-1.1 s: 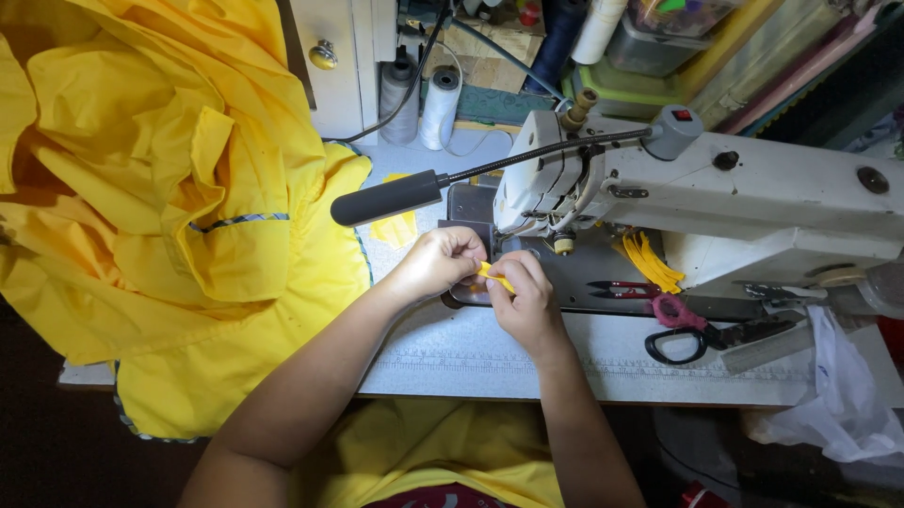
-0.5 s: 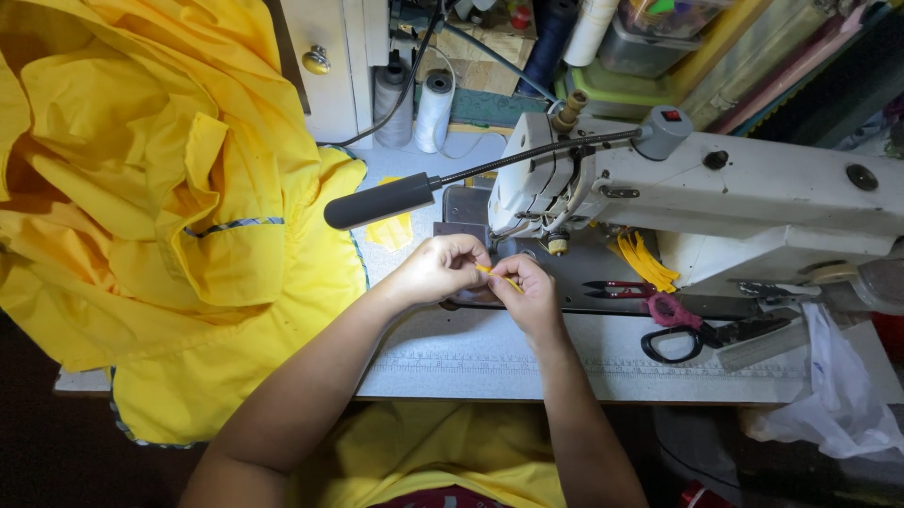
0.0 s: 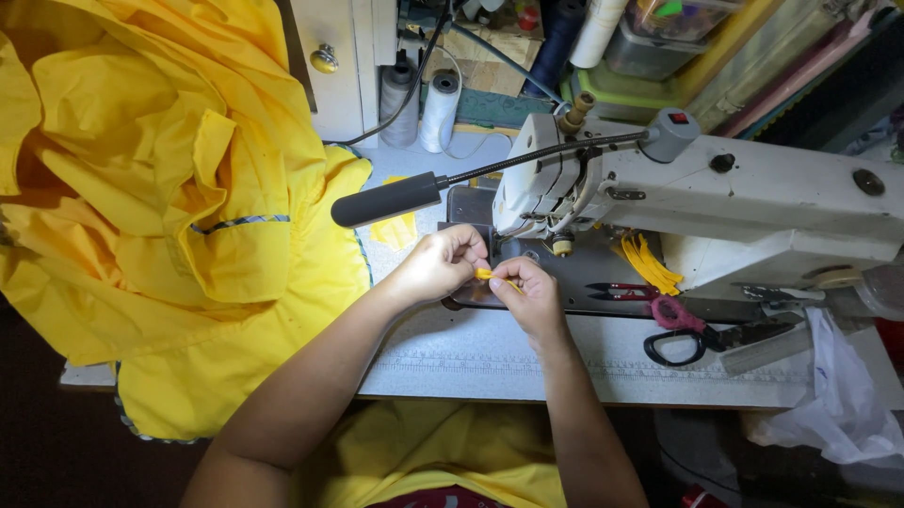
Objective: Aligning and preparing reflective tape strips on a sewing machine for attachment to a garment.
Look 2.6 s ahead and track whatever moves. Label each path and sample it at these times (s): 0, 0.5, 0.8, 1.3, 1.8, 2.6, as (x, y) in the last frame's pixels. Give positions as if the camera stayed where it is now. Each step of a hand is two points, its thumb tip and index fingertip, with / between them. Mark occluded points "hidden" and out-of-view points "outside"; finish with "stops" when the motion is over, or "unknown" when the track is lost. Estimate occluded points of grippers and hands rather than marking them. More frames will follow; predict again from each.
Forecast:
left hand: (472, 265)/(485, 258) (489, 283)/(490, 271) (490, 279)/(485, 273) (488, 269)/(479, 270) (483, 261)/(484, 256) (490, 270)/(493, 265)

